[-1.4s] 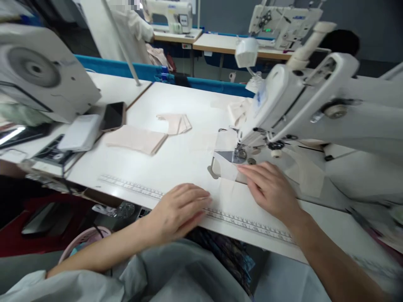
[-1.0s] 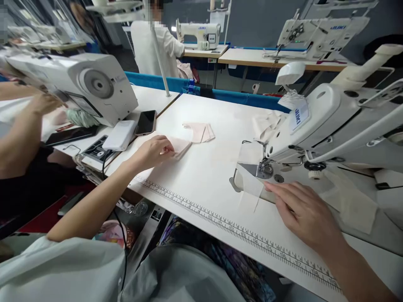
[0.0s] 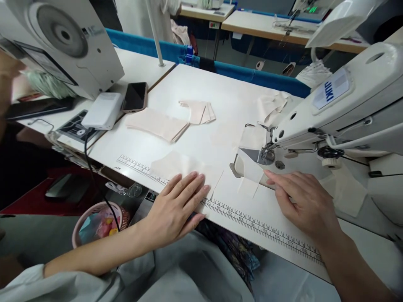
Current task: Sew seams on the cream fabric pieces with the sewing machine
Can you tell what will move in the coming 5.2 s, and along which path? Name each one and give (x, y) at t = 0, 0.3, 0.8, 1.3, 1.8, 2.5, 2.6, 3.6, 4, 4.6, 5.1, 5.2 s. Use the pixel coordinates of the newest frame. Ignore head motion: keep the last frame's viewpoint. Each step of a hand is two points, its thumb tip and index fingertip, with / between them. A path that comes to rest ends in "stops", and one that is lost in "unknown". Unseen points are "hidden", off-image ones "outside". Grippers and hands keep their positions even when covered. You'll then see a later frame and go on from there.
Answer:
long cream fabric piece: (188, 171) (187, 168) (188, 169) (189, 178) (239, 205) (240, 170) (240, 171) (241, 172) (238, 173) (237, 169) (232, 169) (239, 166)
left hand: (202, 215)/(210, 187) (204, 216)/(211, 186) (205, 219)/(210, 188) (196, 214)/(211, 201) (244, 187)/(236, 195) (258, 163)/(255, 166) (259, 162)/(255, 165) (259, 162)/(254, 164) (260, 162)/(255, 164) (256, 163)/(250, 159) (228, 153)/(223, 154) (242, 176)/(237, 178)
right hand: (277, 185)/(262, 171) (276, 185)/(261, 172) (276, 184)/(259, 172) (273, 192)/(259, 182) (253, 233)/(232, 221) (263, 192)/(249, 190) (264, 192)/(251, 190) (279, 186)/(269, 194) (275, 179)/(265, 169) (268, 180)/(264, 169) (272, 179)/(261, 168) (275, 180)/(261, 168)

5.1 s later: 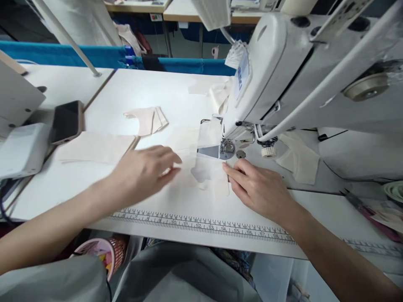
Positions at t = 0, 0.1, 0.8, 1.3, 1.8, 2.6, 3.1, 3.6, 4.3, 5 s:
long cream fabric piece: (189, 178) (193, 174) (193, 173) (194, 171) (194, 170) (196, 172) stops
left hand: (177, 164)/(177, 165) (196, 186)/(196, 186) (210, 206)/(214, 202) (206, 199)/(215, 192) (187, 181)/(194, 184) (195, 175)/(193, 181) (200, 177)/(201, 173) (197, 173)/(198, 172) (194, 170)/(197, 168) (193, 171)/(195, 166)

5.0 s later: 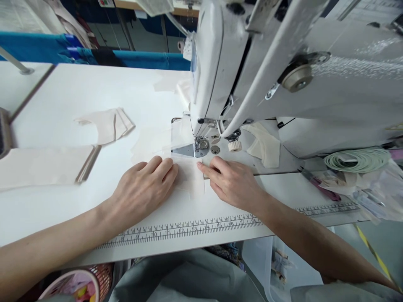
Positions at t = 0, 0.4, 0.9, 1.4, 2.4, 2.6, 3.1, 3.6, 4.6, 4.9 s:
long cream fabric piece: (176, 175) (177, 174) (178, 170) (177, 167) (166, 178) stops
small sheer cream fabric piece: (265, 145) (265, 145) (265, 145) (263, 142) (292, 141) (308, 141) (326, 201) (224, 250) (188, 173) (189, 173)
left hand: (168, 175)/(171, 169) (167, 174)/(170, 169) (170, 174)/(172, 165) (197, 200)/(209, 188) (274, 168)/(271, 160) (275, 167)/(277, 157) (312, 170)/(307, 189) (247, 247)/(225, 245) (194, 153)/(191, 157) (194, 153)/(192, 157)
right hand: (213, 172)/(199, 164) (214, 172)/(199, 163) (210, 174)/(197, 162) (275, 157)/(277, 151) (312, 144)/(303, 142) (340, 141)/(326, 134) outside (260, 264)/(245, 268) (200, 192)/(192, 190) (200, 190)/(192, 191)

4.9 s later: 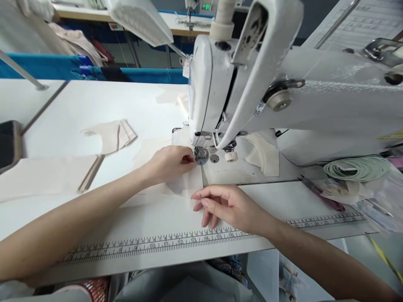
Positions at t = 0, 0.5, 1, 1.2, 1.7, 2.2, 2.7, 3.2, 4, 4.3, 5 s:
long cream fabric piece: (161, 190) (161, 190) (161, 190) (161, 190) (160, 187) (161, 184) (161, 169) (161, 168) stops
small sheer cream fabric piece: (188, 182) (189, 182) (191, 184) (189, 185) (190, 186) (189, 185) (190, 175) stops
left hand: (194, 162)/(191, 166) (193, 163)/(191, 166) (194, 163)/(191, 165) (194, 164)/(192, 167) (194, 181)/(196, 175) (193, 189)/(195, 175) (189, 179)/(192, 166) (191, 178)/(194, 165) stops
right hand: (198, 200)/(191, 200) (200, 199)/(192, 202) (209, 187)/(201, 175) (206, 189)/(200, 176) (203, 189)/(200, 180) (202, 184)/(197, 173) (201, 175)/(196, 165) (201, 173)/(196, 164) (209, 164)/(208, 159) (215, 152)/(219, 158) (216, 151)/(218, 157)

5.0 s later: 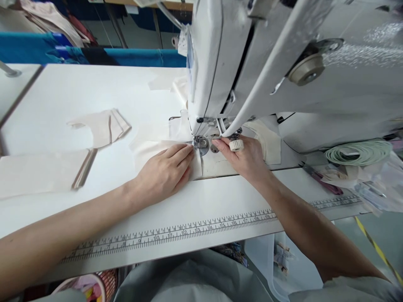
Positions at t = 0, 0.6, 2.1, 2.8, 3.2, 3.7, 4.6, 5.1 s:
long cream fabric piece: (161, 158) (164, 158) (167, 156) stops
left hand: (192, 167)/(196, 154) (192, 181)/(196, 181) (192, 177)/(198, 174) (192, 176)/(196, 173) (192, 175)/(196, 174) (194, 176)/(198, 176) stops
right hand: (217, 140)/(219, 147) (207, 177)/(205, 172) (214, 180)/(213, 181) (213, 183)/(205, 180) (213, 184)/(206, 180) (215, 183)/(210, 182) (212, 187)/(205, 182) (214, 185)/(205, 180)

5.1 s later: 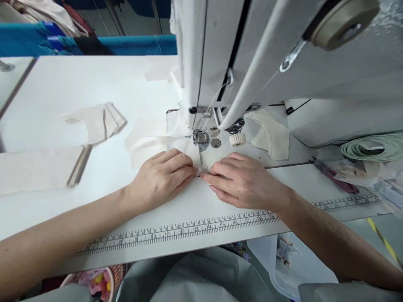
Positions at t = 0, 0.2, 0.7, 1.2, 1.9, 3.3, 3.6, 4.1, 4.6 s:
long cream fabric piece: (162, 149) (161, 150) (161, 150) (161, 151) (162, 153) (161, 154) (160, 153) (160, 148) (157, 140)
small sheer cream fabric piece: (190, 153) (189, 153) (190, 153) (190, 153) (189, 154) (187, 155) (187, 154) (185, 147) (182, 138)
left hand: (194, 174)/(197, 172) (194, 173)/(197, 172) (191, 175)/(197, 172) (192, 174)/(195, 173) (191, 177)/(193, 176) (196, 187)/(196, 180) (197, 194)/(197, 178) (195, 184)/(197, 173) (192, 171)/(197, 157)
right hand: (213, 183)/(203, 178) (212, 182)/(203, 176) (211, 183)/(204, 178) (211, 183)/(202, 179) (211, 183)/(203, 178) (212, 183)/(201, 177) (212, 183)/(201, 178) (210, 176)/(200, 170) (208, 162)/(200, 155)

